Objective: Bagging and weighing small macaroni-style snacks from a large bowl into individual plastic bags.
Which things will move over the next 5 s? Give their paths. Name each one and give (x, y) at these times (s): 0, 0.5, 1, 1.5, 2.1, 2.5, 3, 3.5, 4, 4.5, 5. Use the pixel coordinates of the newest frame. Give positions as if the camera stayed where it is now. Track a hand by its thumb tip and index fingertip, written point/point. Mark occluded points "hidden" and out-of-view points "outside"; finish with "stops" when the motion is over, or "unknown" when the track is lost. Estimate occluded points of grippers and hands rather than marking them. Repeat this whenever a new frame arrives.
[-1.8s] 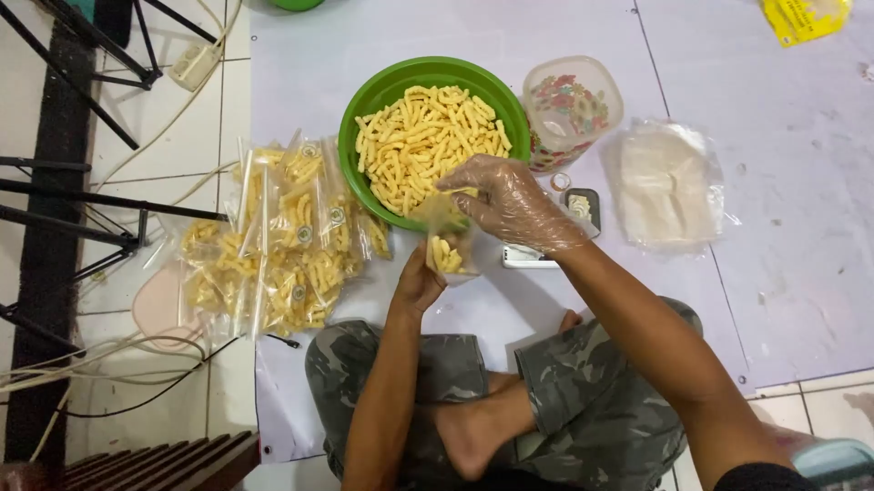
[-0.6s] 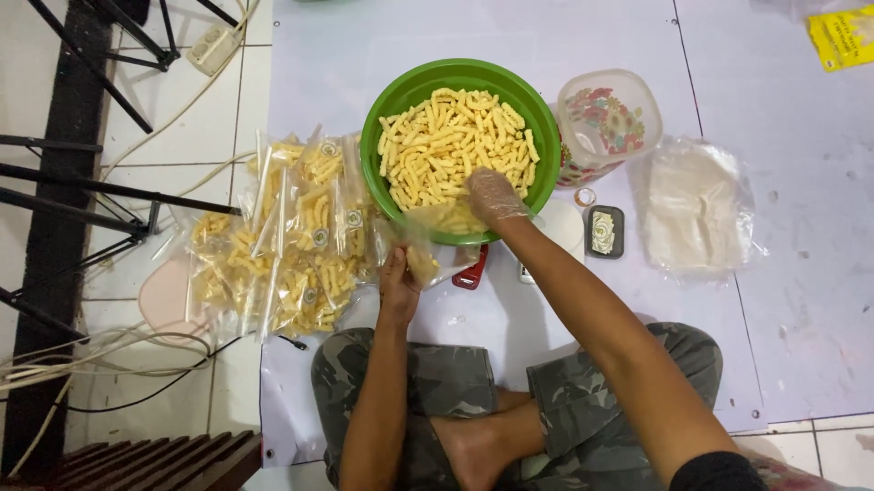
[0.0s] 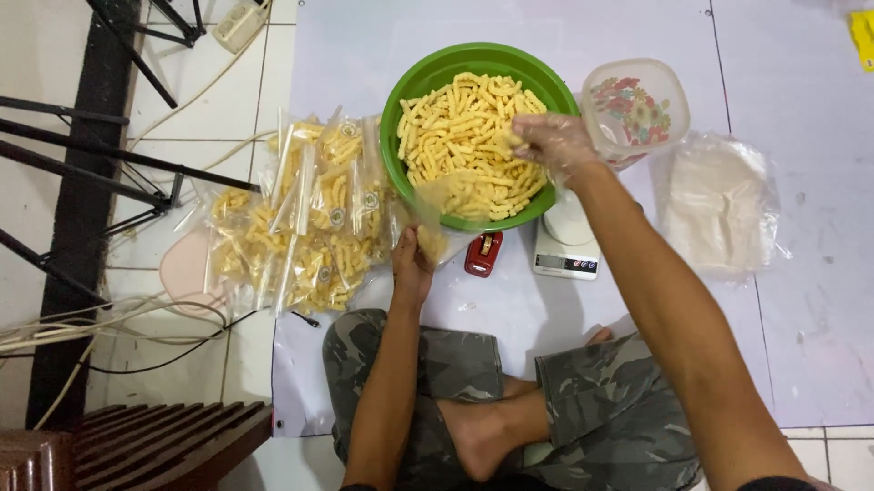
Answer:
clear plastic bag of snacks: (432, 229) (437, 230) (440, 223) (439, 231) (437, 229) (471, 248) (542, 290) (571, 333) (572, 321) (544, 304) (577, 263)
pinch of yellow snack sticks: (512, 138) (452, 209) hidden hidden hidden hidden hidden hidden hidden hidden hidden
long yellow snack stick: hidden hidden hidden hidden (515, 158) (543, 238) (646, 355) (569, 308) hidden hidden hidden
left hand: (406, 232)/(416, 227) (405, 234)/(415, 227) (408, 239)/(425, 222) (402, 239)/(424, 227) (403, 241)/(423, 235) (441, 264)/(463, 256) (512, 310)/(531, 294) (546, 346)/(567, 348) (510, 308)/(533, 315) (522, 297)/(528, 306) (547, 248)/(542, 258)
right hand: (519, 127)/(520, 119) (450, 190)/(441, 182) (453, 153)/(444, 151) (500, 193)/(500, 184) (532, 160)/(539, 139) (573, 246)/(562, 215) (679, 374)/(655, 326) (670, 411)/(641, 347) (673, 361)/(649, 347) (615, 333)/(595, 319) (645, 268)/(633, 262)

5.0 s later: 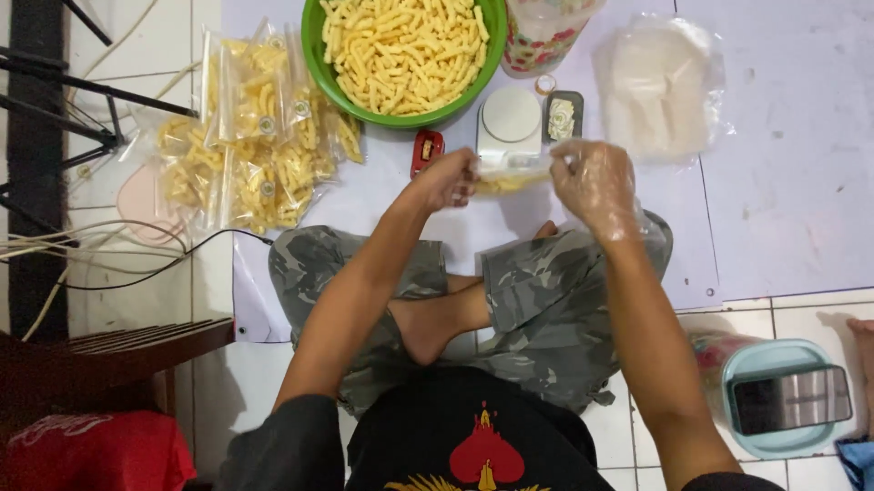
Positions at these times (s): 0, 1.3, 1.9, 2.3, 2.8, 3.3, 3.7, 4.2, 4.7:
clear plastic bag of snacks: (508, 170) (491, 135) (492, 141) (488, 168) (430, 228) (352, 193) (351, 195) (353, 198) (362, 205)
left hand: (477, 158)/(474, 168) (465, 172)/(451, 179) (478, 186)/(478, 190) (471, 185)/(470, 206) (418, 194)/(444, 210) (321, 179)/(344, 181) (312, 176)/(336, 184) (314, 178)/(336, 181) (327, 187)/(345, 189)
right hand: (562, 162)/(552, 158) (536, 174)/(539, 154) (511, 192)/(510, 171) (508, 168)/(508, 165) (394, 199)/(414, 194) (432, 101)/(449, 92) (454, 87)/(458, 78) (417, 91)/(423, 84) (414, 89)/(425, 74)

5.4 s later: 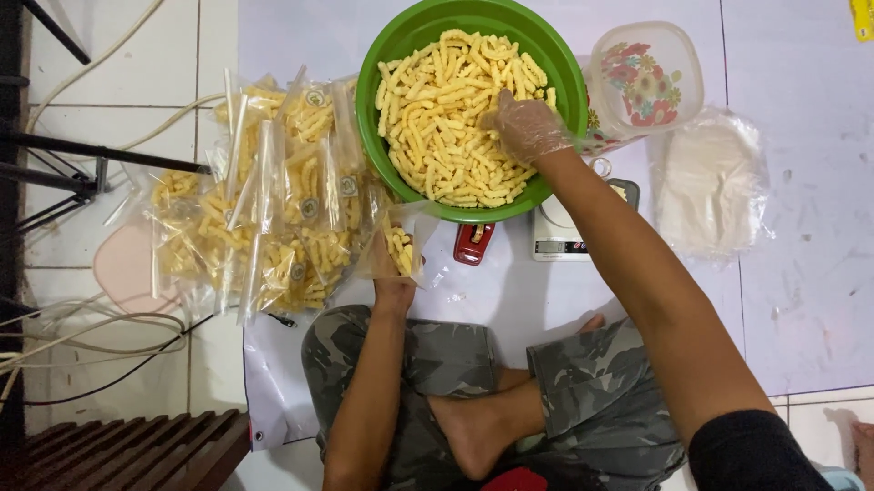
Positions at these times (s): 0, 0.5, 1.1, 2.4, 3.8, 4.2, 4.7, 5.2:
clear plastic bag of snacks: (399, 243) (404, 241) (423, 240) (549, 318) (552, 202) (547, 193) stops
left hand: (382, 229)/(397, 228) (386, 230)/(398, 224) (372, 227)/(394, 220) (503, 300)/(512, 285) (534, 231)/(494, 203) (484, 276)/(483, 272) stops
right hand: (506, 132)/(487, 130) (494, 128)/(486, 125) (482, 129)/(496, 123) (643, 390)/(657, 331) (602, 207)/(604, 201) (604, 207)/(592, 208) (605, 200)/(601, 214) (598, 196)/(601, 191)

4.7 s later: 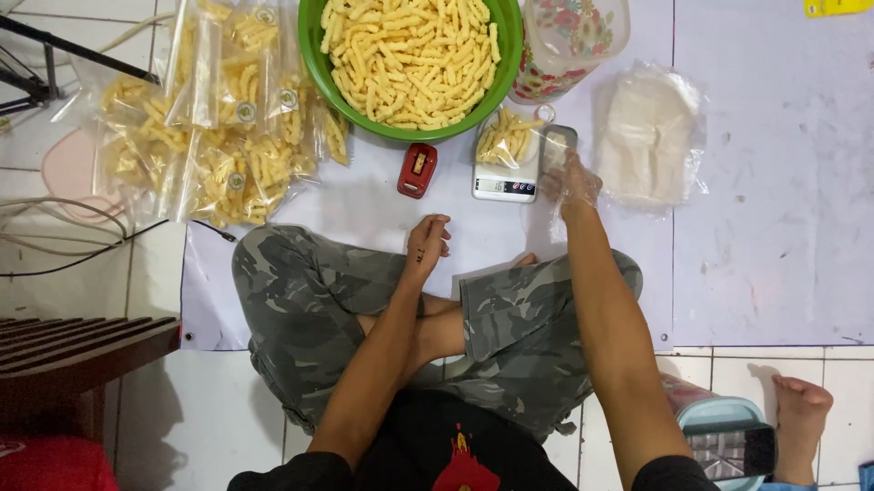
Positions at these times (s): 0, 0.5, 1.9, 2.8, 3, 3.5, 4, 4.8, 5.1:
clear plastic bag of snacks: (513, 142) (514, 136) (488, 200) (483, 216) (480, 220) (472, 221) (463, 221) (438, 239) (422, 217)
small yellow snack piece: hidden hidden hidden hidden hidden hidden (509, 228) (542, 56) hidden
left hand: (443, 219)/(450, 222) (443, 220)/(449, 222) (472, 226)/(471, 190) (468, 232)/(467, 212) (473, 223)/(470, 213) (481, 231)/(476, 217) (465, 232)/(466, 209) (403, 236)/(447, 227) (388, 218)/(423, 207)
right hand: (569, 147)/(567, 166) (557, 134)/(561, 130) (591, 205)/(612, 177) (592, 200)/(573, 186) (568, 229)/(547, 217) (512, 248)/(502, 228) (499, 246)/(501, 222) (529, 56)/(534, 60) (510, 110)/(506, 91)

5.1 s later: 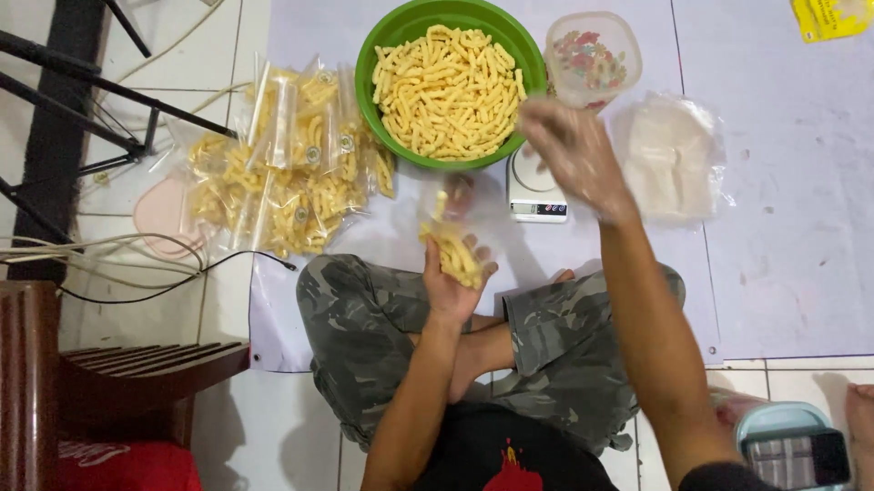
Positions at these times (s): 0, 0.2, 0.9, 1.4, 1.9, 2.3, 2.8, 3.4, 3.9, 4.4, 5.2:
clear plastic bag of snacks: (455, 239) (460, 209) (534, 237) (550, 224) (524, 241) (540, 245) (524, 250) (526, 256) (523, 259) (532, 250) (520, 242)
left hand: (426, 236)/(456, 226) (427, 230)/(456, 201) (495, 232)/(503, 227) (522, 231)/(540, 232) (494, 223)/(509, 233) (485, 230)/(511, 207) (478, 227)/(514, 235) (495, 238)/(508, 228) (485, 239)/(508, 236) (482, 231)/(500, 222) (488, 224)/(482, 215)
right hand: (527, 125)/(522, 114) (518, 282)/(520, 194) (579, 213)/(590, 221) (555, 262)/(555, 212) (537, 257)/(527, 241) (600, 244)/(556, 227) (579, 223)/(560, 217) (561, 234)/(558, 225) (567, 227)/(561, 224) (583, 218)/(577, 209) (561, 232)/(581, 230)

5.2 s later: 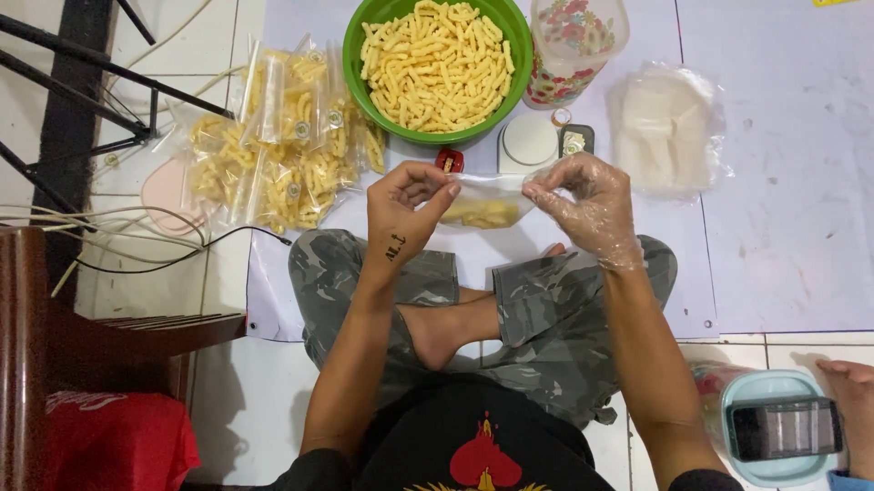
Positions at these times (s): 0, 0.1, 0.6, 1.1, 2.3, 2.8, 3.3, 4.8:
clear plastic bag of snacks: (485, 202) (484, 204) (485, 214) (502, 234) (491, 214) (481, 228) (493, 239) (485, 228)
left hand: (454, 186)/(448, 179) (453, 186)/(446, 158) (438, 201)/(455, 160) (477, 194)/(479, 192) (449, 184)/(454, 178) (461, 204)/(466, 200) (473, 232)/(457, 194) (439, 208)/(465, 208)
right hand: (522, 191)/(542, 188) (525, 193)/(539, 163) (531, 195)/(533, 188) (544, 206)/(542, 190) (541, 197)/(548, 190) (494, 206)/(494, 204) (528, 222)/(528, 232) (537, 215)/(529, 210)

